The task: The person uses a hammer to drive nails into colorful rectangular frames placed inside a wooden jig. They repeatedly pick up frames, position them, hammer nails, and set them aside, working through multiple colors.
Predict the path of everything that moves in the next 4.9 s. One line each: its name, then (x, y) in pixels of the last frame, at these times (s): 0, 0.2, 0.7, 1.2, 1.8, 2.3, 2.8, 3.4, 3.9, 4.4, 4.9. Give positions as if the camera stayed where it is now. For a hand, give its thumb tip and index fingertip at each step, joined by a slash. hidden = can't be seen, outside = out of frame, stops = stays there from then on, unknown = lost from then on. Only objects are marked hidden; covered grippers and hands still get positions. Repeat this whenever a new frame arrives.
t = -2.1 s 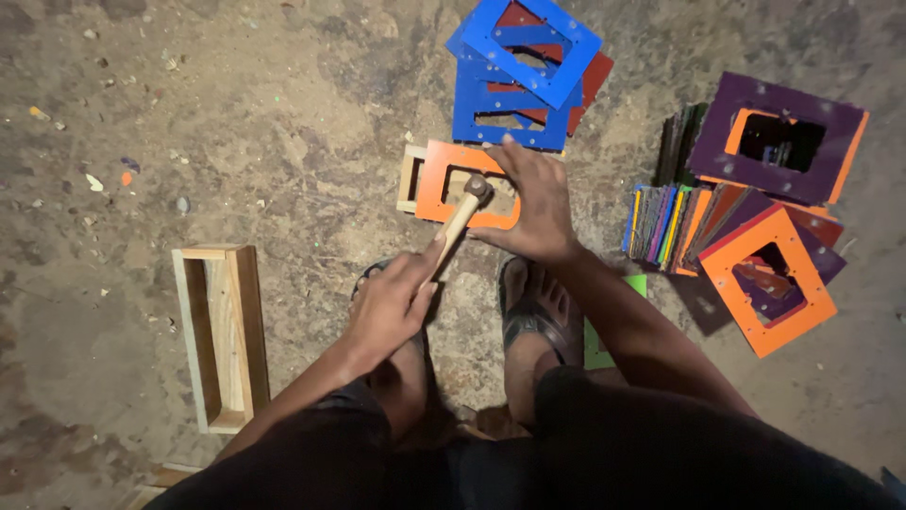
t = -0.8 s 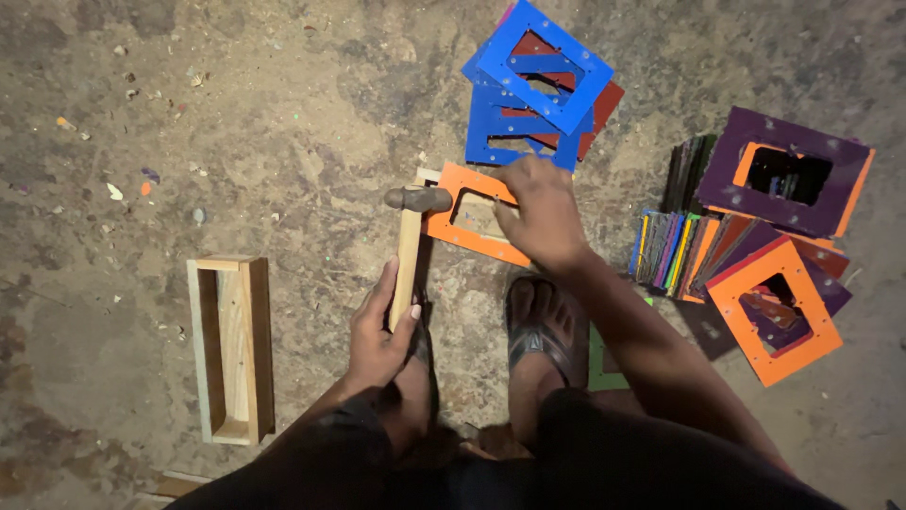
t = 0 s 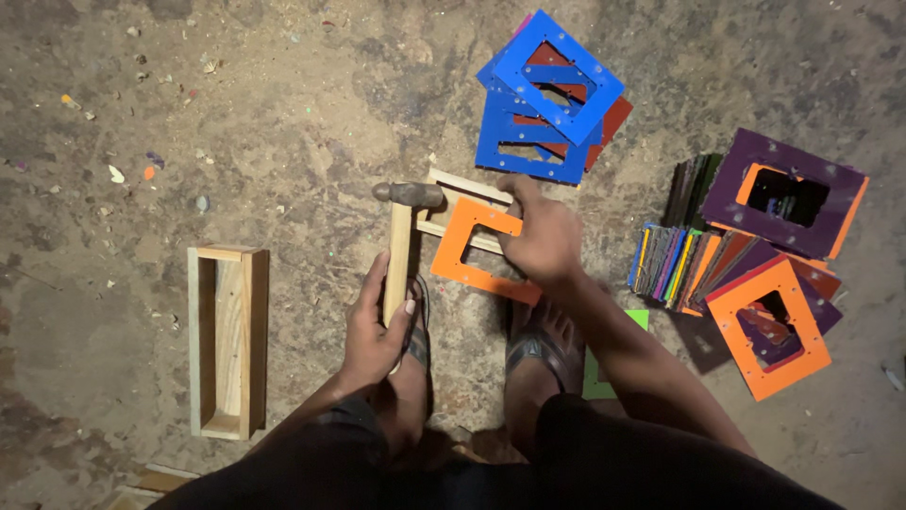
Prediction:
wooden-handled hammer: (399, 248) (400, 247) (391, 253) (399, 250) (395, 250) (394, 247) (448, 259) (455, 259) (453, 260) (442, 255) (455, 254)
orange rectangular frame: (494, 251) (493, 249) (560, 108) (569, 99) stops
orange rectangular frame: (769, 329) (769, 329) (773, 332) (778, 334) (511, 240) (483, 221) (483, 217) (481, 222) stops
left hand: (406, 303)/(384, 253) (406, 303)/(382, 252) (399, 302)/(375, 255) (408, 303)/(383, 254) (403, 300)/(381, 254) (402, 293)/(378, 242) (421, 315)/(428, 266) (425, 314)/(439, 267) (425, 318)/(435, 269) (424, 317)/(427, 266) (430, 313)/(437, 266)
right hand: (505, 228)/(505, 189) (498, 231)/(502, 183) (632, 115)/outside (725, 372)/(829, 325) (512, 281)/(528, 199) (483, 264)/(518, 177) (486, 257)/(514, 175) (484, 261)/(519, 174) (482, 266)/(514, 179) stops

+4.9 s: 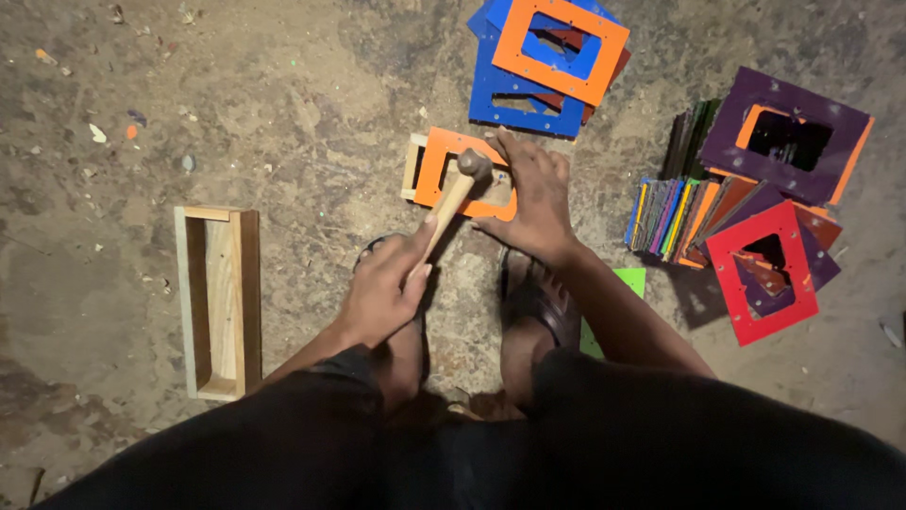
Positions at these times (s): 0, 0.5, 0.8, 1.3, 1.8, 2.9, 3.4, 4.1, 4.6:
wooden-handled hammer: (449, 205) (420, 220) (403, 213) (408, 208) (403, 205) (437, 216) (436, 217) (438, 217) (446, 214)
orange rectangular frame: (470, 174) (494, 161) (590, 55) (630, 32) stops
red rectangular frame: (762, 272) (762, 272) (762, 272) (762, 271) (529, 194) (467, 175) (467, 175) (467, 182) (464, 183)
left hand: (424, 267)/(431, 217) (413, 274)/(404, 226) (404, 268)/(388, 218) (407, 262)/(392, 205) (402, 259)/(383, 206) (424, 275)/(423, 225) (418, 278)/(424, 232) (419, 277)/(423, 229) (423, 273)/(433, 226)
right hand: (475, 224)/(503, 131) (496, 211)/(535, 112) (595, 138)/(693, 13) (709, 313)/(785, 251) (514, 247)/(541, 161) (469, 232)/(489, 130) (473, 230)/(499, 123) (471, 234)/(495, 124) (469, 236)/(491, 126)

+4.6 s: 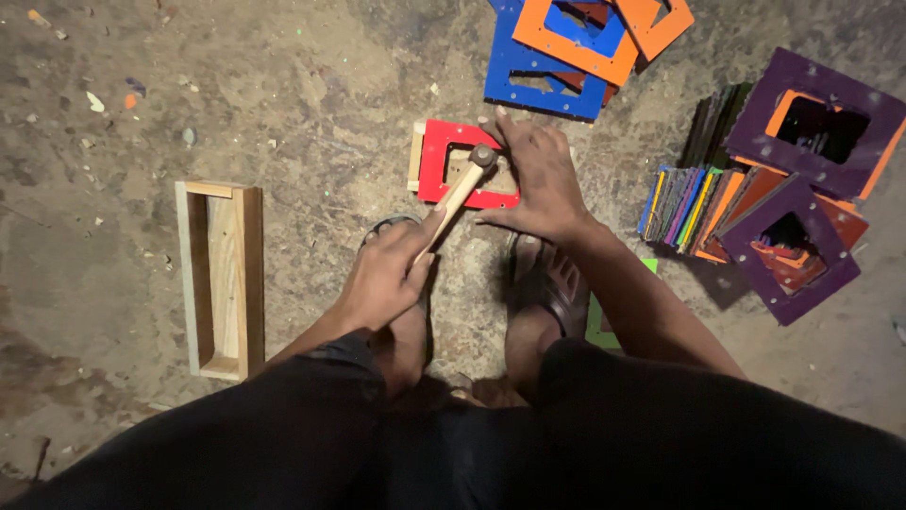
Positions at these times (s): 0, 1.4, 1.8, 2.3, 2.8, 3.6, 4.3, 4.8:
wooden-handled hammer: (453, 198) (425, 216) (430, 211) (385, 195) (433, 220) (445, 225) (446, 218) (441, 215)
red rectangular frame: (473, 166) outside stops
purple rectangular frame: (788, 249) (793, 267) (790, 261) (488, 180) (478, 171) (478, 183) (475, 180) (477, 175)
left hand: (427, 259)/(438, 211) (423, 271)/(408, 219) (423, 265)/(411, 212) (395, 251)/(370, 205) (417, 281)/(415, 229) (419, 285)/(430, 234) (422, 277)/(428, 233) (421, 276)/(423, 232)
right hand: (475, 222)/(504, 107) (727, 325)/(853, 270) (743, 323)/(873, 278) (504, 233)/(525, 151) (490, 223)/(513, 135) stops

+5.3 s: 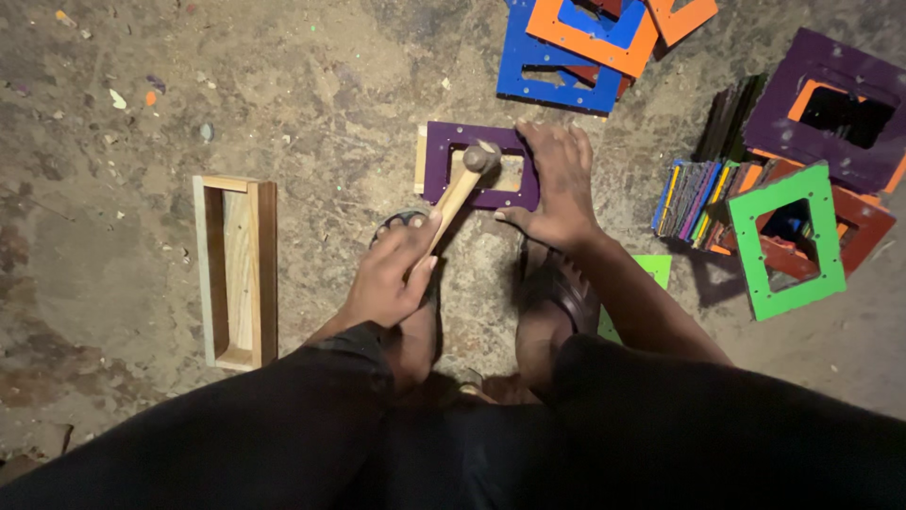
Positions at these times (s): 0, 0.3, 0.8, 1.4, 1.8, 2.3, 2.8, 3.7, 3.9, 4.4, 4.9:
wooden-handled hammer: (453, 201) (452, 195) (406, 179) (389, 176) (395, 182) (381, 163) (366, 144) (346, 184) (350, 179) (407, 194) (410, 209)
purple rectangular frame: (481, 167) (479, 163) (467, 166) (483, 174) (490, 201) (518, 128) outside stops
green rectangular frame: (787, 241) (787, 241) (787, 241) (787, 241) (787, 241) (787, 241) (787, 241) (491, 182) (452, 165) stops
left hand: (432, 254)/(436, 210) (428, 253)/(434, 206) (401, 239)/(384, 187) (396, 233)/(372, 182) (401, 232)/(379, 190) (341, 171)/(313, 120) (351, 178)/(315, 133) (357, 239)/(329, 187) (359, 237)/(330, 184) (389, 260)/(381, 205) (387, 270)/(392, 211)
right hand: (492, 218)/(523, 124) (491, 213)/(522, 120) (484, 154)/(491, 125) (508, 157)/(510, 125) (494, 165)/(514, 130) (534, 117)/(549, 57) unknown

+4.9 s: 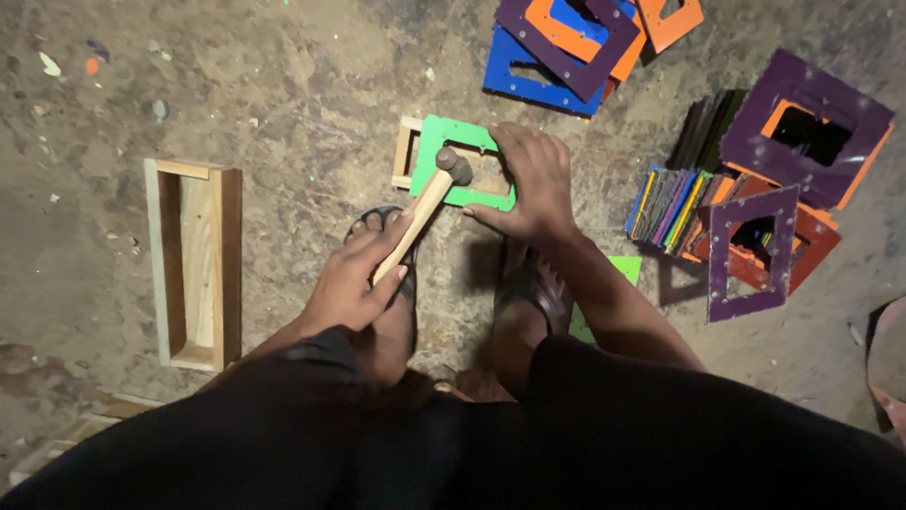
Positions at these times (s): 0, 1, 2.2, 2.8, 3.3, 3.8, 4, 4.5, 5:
wooden-handled hammer: (425, 210) (428, 214) (428, 214) (440, 215) (437, 216) (408, 226) (401, 209) (384, 202) (353, 198)
green rectangular frame: (464, 164) (465, 163) (467, 173) (464, 170) (463, 171) (604, 58) (620, 34) stops
purple rectangular frame: (752, 254) (752, 254) (752, 254) (752, 254) (752, 254) (752, 254) (752, 254) (751, 266) (479, 177)
left hand: (398, 271)/(407, 211) (403, 273)/(414, 214) (402, 271)/(409, 216) (408, 269)/(424, 217) (404, 270)/(417, 224) (389, 275)/(387, 228) (385, 267)/(381, 216) (376, 263)/(362, 210) (366, 256)/(339, 204)
right hand: (468, 211)/(496, 127) (466, 213)/(494, 128) (467, 220)/(488, 133) (466, 219)/(487, 133) (468, 219)/(489, 132) (596, 133)/(726, 1) (680, 206)/(835, 109) (686, 306)/(796, 264) (500, 225)/(513, 138)

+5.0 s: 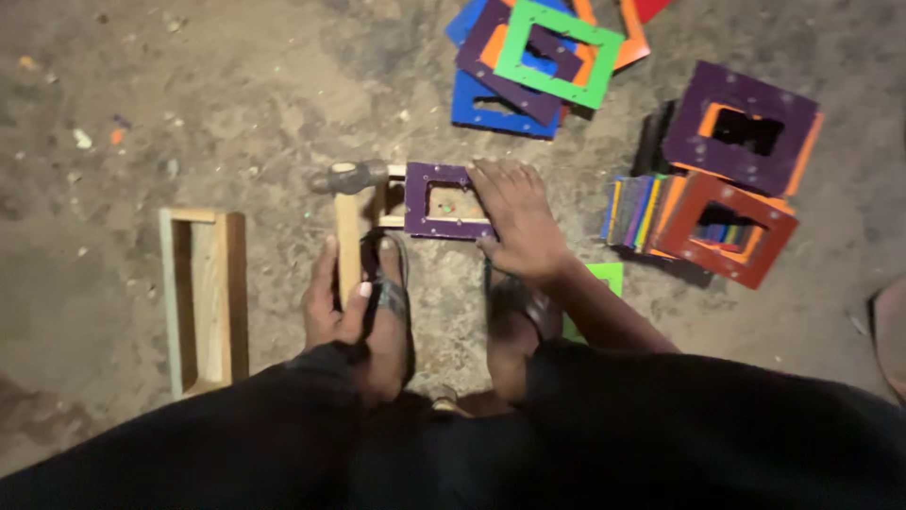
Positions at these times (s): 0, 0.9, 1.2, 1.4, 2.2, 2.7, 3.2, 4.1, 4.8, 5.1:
wooden-handled hammer: (348, 234) (412, 245) (416, 242) (413, 242) (407, 243) (416, 233) (423, 237) (380, 253) (386, 255) (363, 252)
purple rectangular frame: (456, 201) (445, 201) (444, 202) (445, 202) (442, 207) (442, 203) (442, 199) (531, 85) stops
rust-brown rectangular frame: (728, 229) (728, 229) (728, 229) (728, 229) (728, 229) (728, 229) (728, 229) (728, 229) (717, 259) (662, 255)
left hand: (364, 285)/(336, 241) (383, 305)/(394, 257) (386, 299)/(401, 253) (383, 302)/(394, 254) (381, 300)/(390, 253) (387, 290)/(397, 245) (388, 288)/(400, 241) (371, 306)/(365, 263) (379, 305)/(369, 259) (366, 307)/(349, 259)
right hand: (481, 243)/(480, 164) (465, 242)/(464, 163) (460, 243)/(464, 163) (459, 243)/(463, 161) (461, 247)/(462, 165) (459, 247)/(462, 165) (458, 242)/(464, 160) (620, 193)/(682, 100) (702, 308)/(743, 252) (632, 311)/(702, 242)

